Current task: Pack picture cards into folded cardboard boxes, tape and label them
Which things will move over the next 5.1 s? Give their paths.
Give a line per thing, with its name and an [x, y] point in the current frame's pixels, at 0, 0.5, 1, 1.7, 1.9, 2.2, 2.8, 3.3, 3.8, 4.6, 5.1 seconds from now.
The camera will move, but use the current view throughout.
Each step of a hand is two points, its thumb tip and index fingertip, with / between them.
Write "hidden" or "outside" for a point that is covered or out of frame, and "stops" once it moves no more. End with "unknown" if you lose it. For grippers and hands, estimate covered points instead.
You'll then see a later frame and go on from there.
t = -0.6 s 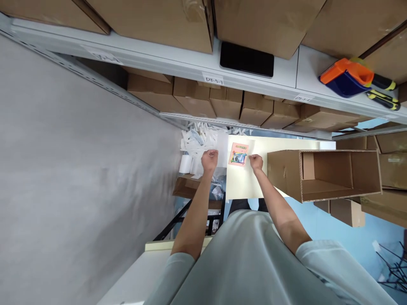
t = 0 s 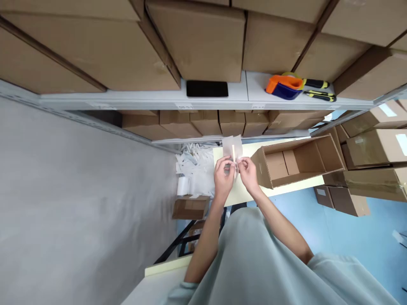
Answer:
brown cardboard box: [298, 163] [298, 163] [298, 163] [298, 163] [298, 163] [298, 163] [298, 163] [298, 163] [298, 163] [294, 153] [291, 157]
picture cards in translucent bag: [233, 152] [288, 147] [343, 162] [325, 166] [318, 163] [317, 154] [294, 159] [289, 159] [297, 164] stops
left hand: [233, 163]/[234, 164] [306, 170]/[306, 161] [351, 143]/[338, 136] [333, 154]/[333, 154] [330, 168]/[324, 158] [322, 159]/[310, 159] [290, 157]/[285, 157] [285, 162]/[279, 156] [279, 176]/[267, 170] [284, 180]/[280, 173] [289, 172]/[283, 170]
right hand: [238, 160]/[239, 162] [310, 170]/[303, 159] [366, 151]/[354, 155] [337, 149]/[328, 154] [325, 151]/[318, 155] [323, 152]/[316, 157] [305, 157]/[299, 158] [301, 160]/[294, 156] [342, 143]/[337, 140] [321, 123]/[317, 125] [323, 127]/[311, 130]

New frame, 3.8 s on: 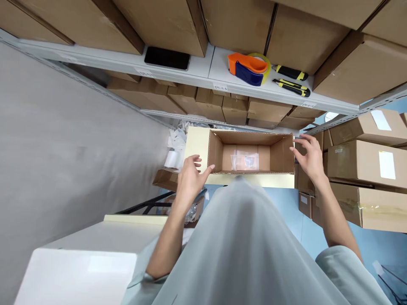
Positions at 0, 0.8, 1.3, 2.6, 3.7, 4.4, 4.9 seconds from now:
brown cardboard box: [251, 153] [253, 150] [250, 153] [248, 156] [248, 155] [241, 158] [241, 158]
left hand: [211, 165]/[200, 157] [214, 170]/[217, 163] [229, 165]/[229, 163] [223, 155]/[221, 150] [221, 155]/[220, 149] [226, 131]/[228, 123] [242, 107]/[243, 97]
right hand: [292, 148]/[291, 143] [282, 122]/[283, 124] [281, 126]/[276, 128] [275, 159]/[278, 158] [276, 159]/[275, 159] [264, 122]/[266, 121] [248, 80]/[251, 67]

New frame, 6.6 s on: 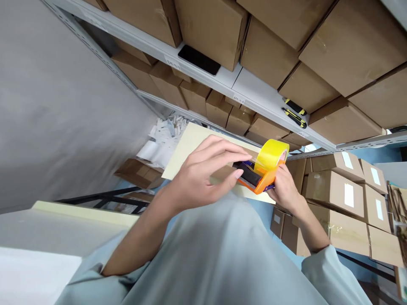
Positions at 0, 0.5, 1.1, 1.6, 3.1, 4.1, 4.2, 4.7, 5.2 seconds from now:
orange and blue tape dispenser: [262, 168] [268, 171] [264, 174] [256, 180] [249, 161] [246, 160] stops
left hand: [242, 170]/[252, 163] [238, 178]/[251, 175] [241, 173]/[245, 176] [223, 172]/[223, 177] [208, 146]/[206, 154] [211, 150]/[207, 155] [210, 151]/[206, 155] [208, 151]/[204, 156] [213, 156]/[211, 157]
right hand: [263, 179]/[261, 181] [271, 179]/[266, 185] [267, 184]/[266, 192] [257, 196]/[265, 196] [249, 166]/[257, 172] [247, 165]/[257, 171] [245, 165]/[257, 172] [243, 166]/[255, 173] [242, 169]/[256, 173]

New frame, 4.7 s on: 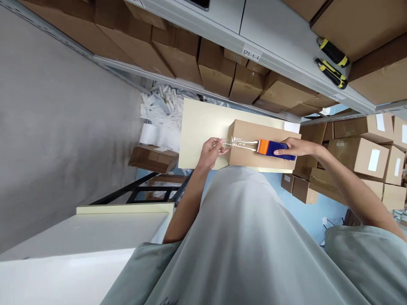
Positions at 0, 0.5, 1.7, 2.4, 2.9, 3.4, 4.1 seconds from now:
brown cardboard box: [261, 146] [261, 146] [260, 146] [258, 146] [275, 153] stops
orange and blue tape dispenser: [275, 149] [277, 152] [341, 163] [308, 154] [326, 137] [317, 43] [291, 34]
left hand: [225, 138]/[221, 143] [231, 141]/[227, 141] [238, 139]/[235, 138] [242, 140]/[240, 140] [313, 142]/[317, 134] [308, 89]/[318, 64] [268, 114]/[266, 93]
right hand: [275, 156]/[285, 158] [275, 160]/[286, 159] [338, 166]/[345, 170] [298, 157]/[299, 155] [322, 142]/[326, 137] [318, 67]/[317, 51] [321, 96]/[330, 73]

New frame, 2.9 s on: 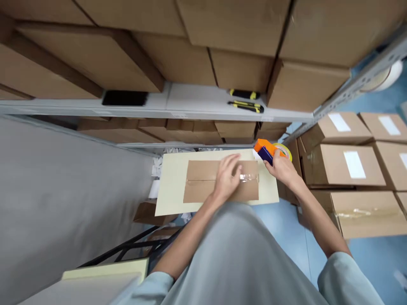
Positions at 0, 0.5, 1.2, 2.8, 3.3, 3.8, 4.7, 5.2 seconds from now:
brown cardboard box: [219, 181] [219, 181] [219, 181] [225, 178] [204, 171] [191, 173] [187, 174] [187, 174]
orange and blue tape dispenser: [271, 153] [200, 94] [194, 95] [194, 95] [194, 95] [194, 95] [191, 93] [213, 183]
left hand: [237, 165]/[239, 156] [207, 124]/[204, 106] [187, 152]/[183, 137] [196, 177]/[198, 176] [167, 185]/[168, 176] [151, 192]/[156, 184] [135, 168]/[145, 157] [207, 202]/[209, 197]
right hand: [264, 160]/[272, 154] [204, 108]/[205, 98] [220, 126]/[220, 107] [242, 173]/[255, 167] [224, 186]/[235, 176] [200, 209]/[214, 194] [190, 102]/[194, 91] [211, 194]/[212, 186]

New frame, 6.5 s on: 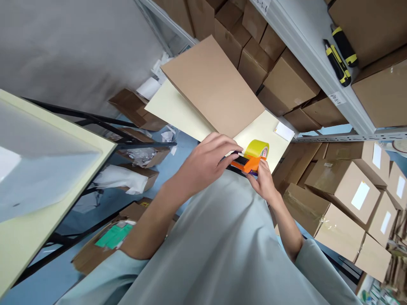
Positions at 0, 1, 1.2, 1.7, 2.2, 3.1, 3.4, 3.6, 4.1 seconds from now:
brown cardboard box: [213, 88] [213, 88] [213, 88] [213, 88] [213, 88] [209, 84] [204, 89] [209, 90] [213, 99]
orange and blue tape dispenser: [251, 158] [230, 164] [229, 162] [258, 161] [260, 156] [252, 164] [224, 158] [224, 158] [232, 164]
left hand: [239, 155]/[244, 152] [214, 159]/[216, 159] [213, 158]/[215, 158] [196, 142]/[198, 143] [210, 128]/[210, 128] [218, 123]/[206, 112] [190, 121]/[178, 105] [229, 123]/[223, 108] [237, 129]/[235, 111]
right hand: [245, 172]/[244, 167] [226, 175]/[238, 171] [226, 173]/[238, 170] [253, 167]/[262, 167] [254, 162]/[260, 157] [244, 168]/[250, 168] [219, 167]/[224, 162] [218, 167]/[223, 163] [232, 170]/[231, 166]

